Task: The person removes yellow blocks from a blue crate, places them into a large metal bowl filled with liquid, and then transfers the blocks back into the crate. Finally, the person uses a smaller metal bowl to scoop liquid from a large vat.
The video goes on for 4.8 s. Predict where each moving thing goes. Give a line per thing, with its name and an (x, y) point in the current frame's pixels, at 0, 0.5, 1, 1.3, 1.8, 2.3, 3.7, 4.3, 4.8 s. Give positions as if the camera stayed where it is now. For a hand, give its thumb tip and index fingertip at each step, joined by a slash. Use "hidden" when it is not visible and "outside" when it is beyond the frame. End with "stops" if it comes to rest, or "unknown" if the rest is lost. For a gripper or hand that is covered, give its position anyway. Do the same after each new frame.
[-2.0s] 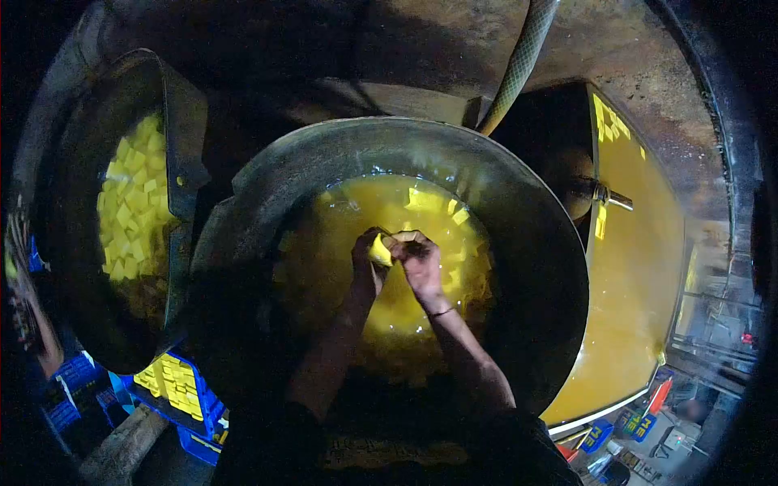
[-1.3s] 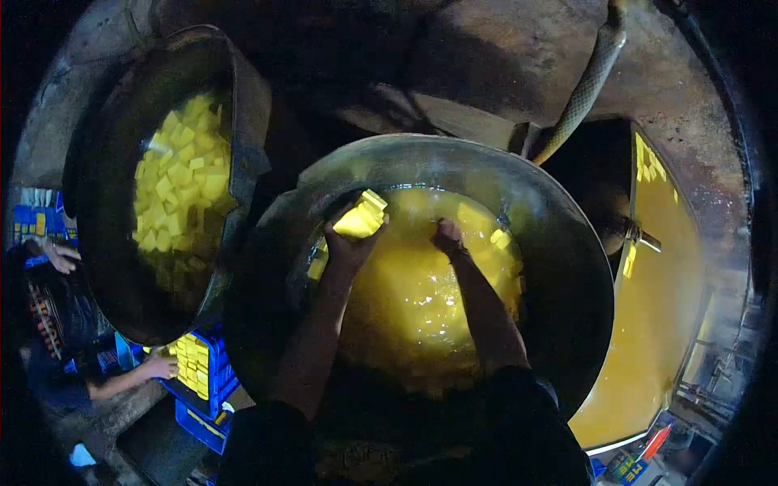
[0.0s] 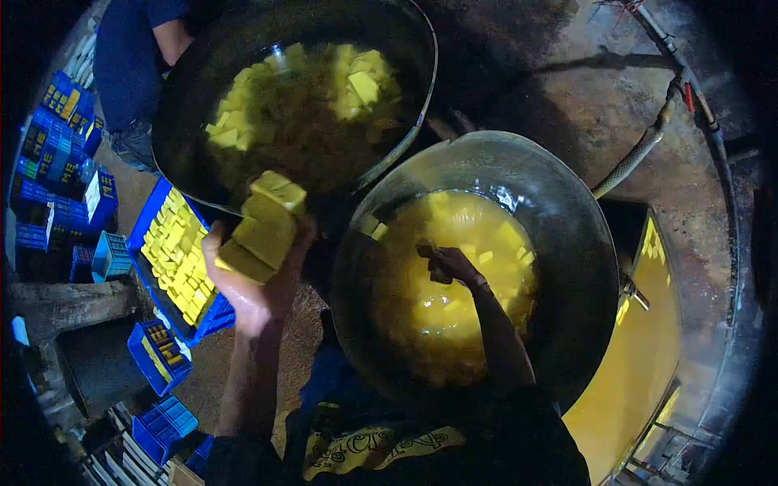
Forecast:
stack of yellow tofu blocks: (261, 228) (232, 267) (216, 279) (181, 286) (172, 267) hidden hidden hidden hidden
handful of yellow tofu blocks: (435, 261) (401, 275) (319, 308) (187, 301) hidden hidden hidden hidden hidden
left hand: (220, 223)/(265, 193) (204, 266)/(224, 238) (195, 278)/(205, 249) (164, 276)/(171, 253) (158, 254)/(176, 240) (207, 258)/(207, 249) (388, 261)/(391, 248) (417, 265)/(419, 248) (499, 262)/(490, 249)
right hand: (429, 251)/(427, 255) (379, 290)/(385, 278) (312, 315)/(305, 282) (174, 299)/(175, 275) (159, 276)/(166, 256) (189, 247)/(198, 228) (390, 301)/(390, 297) (437, 341)/(443, 333) (444, 321)/(436, 320)

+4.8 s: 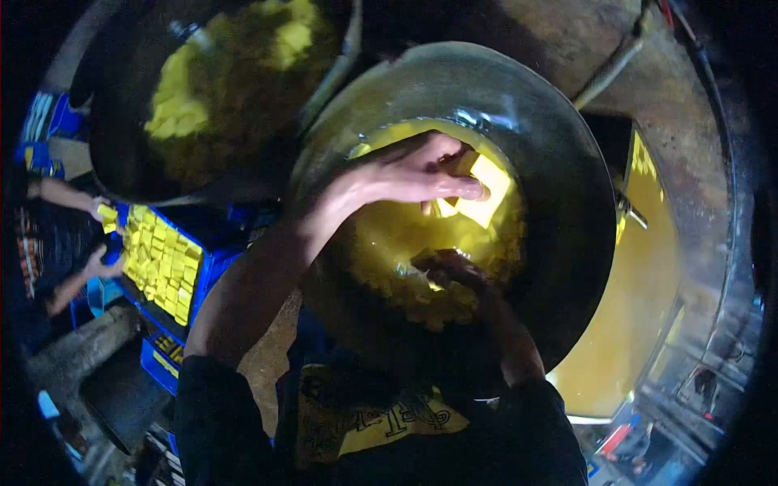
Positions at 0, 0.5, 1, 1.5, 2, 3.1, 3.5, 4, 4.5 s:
handful of yellow tofu blocks: (472, 188) (132, 284) (189, 314) hidden hidden hidden hidden hidden hidden
handful of yellow tofu blocks: (432, 266) (135, 302) (199, 269) hidden hidden hidden hidden hidden hidden
yellow tofu block: hidden hidden hidden hidden hidden hidden (224, 243) (152, 312) hidden
yellow tofu block: hidden hidden hidden hidden hidden hidden (350, 265) (150, 270) hidden
left hand: (471, 190)/(459, 176) (141, 298)/(133, 280) (191, 303)/(182, 292) (170, 303)/(156, 295) (463, 261)/(470, 245) (430, 255)/(430, 253) (229, 262)/(223, 197) (155, 313)/(153, 308) (211, 310)/(183, 291)
right hand: (429, 262)/(421, 261) (133, 307)/(132, 290) (189, 275)/(188, 264) (161, 281)/(156, 257) (463, 268)/(466, 258) (469, 262)/(466, 250) (353, 266)/(342, 240) (145, 272)/(150, 251) (368, 387)/(372, 346)

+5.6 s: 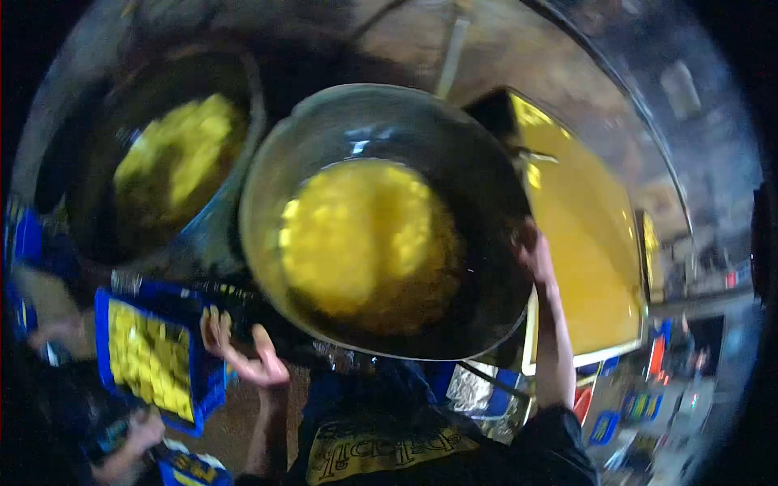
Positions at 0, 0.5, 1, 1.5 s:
round metal strainer scoop with handle: (513, 156) (511, 155) (535, 135) (430, 165)
left hand: (258, 327)/(232, 311) (362, 282)/(335, 264) (353, 284)/(336, 265) (351, 201)/(327, 169)
right hand: (512, 238)/(516, 221) (538, 153)/(540, 145) (576, 146)/(581, 137) (498, 233)/(498, 208)

